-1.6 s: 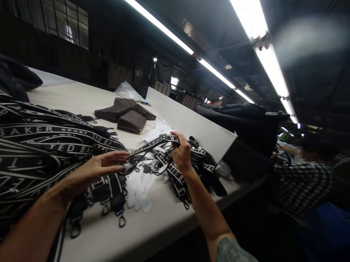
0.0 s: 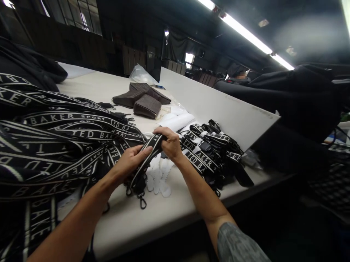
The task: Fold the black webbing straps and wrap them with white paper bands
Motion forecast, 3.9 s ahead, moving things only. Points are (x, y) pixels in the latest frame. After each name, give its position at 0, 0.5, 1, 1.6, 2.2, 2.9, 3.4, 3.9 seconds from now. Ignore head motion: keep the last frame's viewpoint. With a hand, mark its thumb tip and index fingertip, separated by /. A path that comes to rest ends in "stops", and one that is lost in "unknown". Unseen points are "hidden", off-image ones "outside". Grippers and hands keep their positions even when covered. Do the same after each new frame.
black lettered webbing strap: (148, 156) (164, 155) (162, 155) (129, 143) (138, 139) hidden hidden (147, 140)
white paper band: hidden hidden hidden hidden (154, 161) hidden hidden (144, 136)
left hand: (155, 149)/(152, 156) (168, 160)/(167, 159) (164, 153)/(164, 160) (140, 138)/(134, 137) (143, 139)/(141, 142) unknown
right hand: (162, 139)/(152, 134) (173, 132)/(176, 127) (163, 136)/(156, 134) (157, 150)/(158, 150) (158, 145)/(160, 145) unknown

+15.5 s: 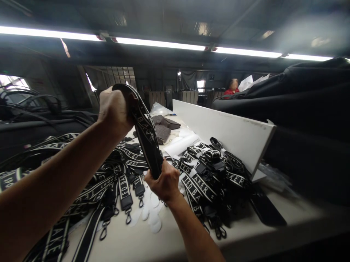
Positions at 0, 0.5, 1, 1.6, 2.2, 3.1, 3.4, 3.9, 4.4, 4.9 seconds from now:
black lettered webbing strap: (145, 131) (140, 128) (150, 161) (150, 180) (145, 179) (149, 189) (156, 186) (149, 176) (156, 182) (160, 179)
left hand: (135, 94)/(128, 89) (120, 95)/(118, 84) (122, 171)/(130, 161) (151, 177)/(154, 181) (146, 171)/(148, 172) (156, 179)/(154, 190) (159, 192)/(161, 193) (151, 181)/(157, 189) (157, 197)/(161, 191) (161, 191)/(163, 176)
right hand: (150, 172)/(154, 162) (164, 162)/(164, 151) (176, 157)/(173, 150) (167, 154)/(165, 156) (158, 160)/(158, 160) (165, 169)/(157, 161) (165, 163)/(165, 157) (153, 166)/(146, 163) (157, 162)/(158, 161) (160, 159)/(163, 162)

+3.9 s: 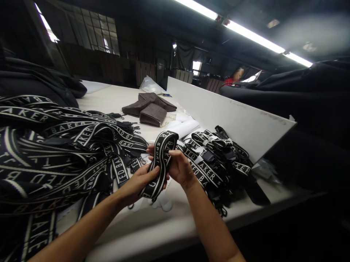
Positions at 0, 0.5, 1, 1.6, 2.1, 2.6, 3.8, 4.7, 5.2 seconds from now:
black lettered webbing strap: (160, 162) (165, 168) (168, 165) (162, 166) (156, 157) (130, 145) (152, 161) (143, 163) (143, 174)
white paper band: hidden hidden hidden hidden hidden (164, 186) (161, 175) (139, 150) (144, 155)
left hand: (162, 168)/(165, 175) (169, 184)/(168, 177) (169, 177)/(169, 161) (162, 167)/(166, 171) (155, 159)/(157, 158) (133, 142)/(133, 145) (154, 158)/(154, 155) (149, 156)/(149, 153) (151, 166)/(154, 161)
right hand: (167, 152)/(156, 148) (166, 147)/(166, 145) (171, 144)/(172, 147) (176, 141)/(162, 145) (164, 155)/(162, 146) (171, 186)/(169, 181) (159, 152)/(161, 153) (150, 160)/(153, 154) (149, 160)/(147, 160)

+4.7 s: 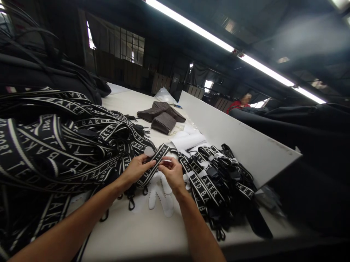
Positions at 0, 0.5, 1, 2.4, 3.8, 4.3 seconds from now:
black lettered webbing strap: (153, 166) (150, 177) (149, 181) (152, 186) stops
white paper band: (151, 154) (154, 159) (153, 164) (155, 169) (154, 169) (153, 166)
left hand: (160, 161)/(159, 158) (159, 170)/(161, 166) (157, 173)/(153, 170) (156, 168)/(155, 170) stops
right hand: (159, 164)/(163, 159) (158, 165)/(155, 164) (156, 167)/(156, 166) (153, 172)/(156, 171) (158, 169)/(158, 169) (156, 166)/(159, 175)

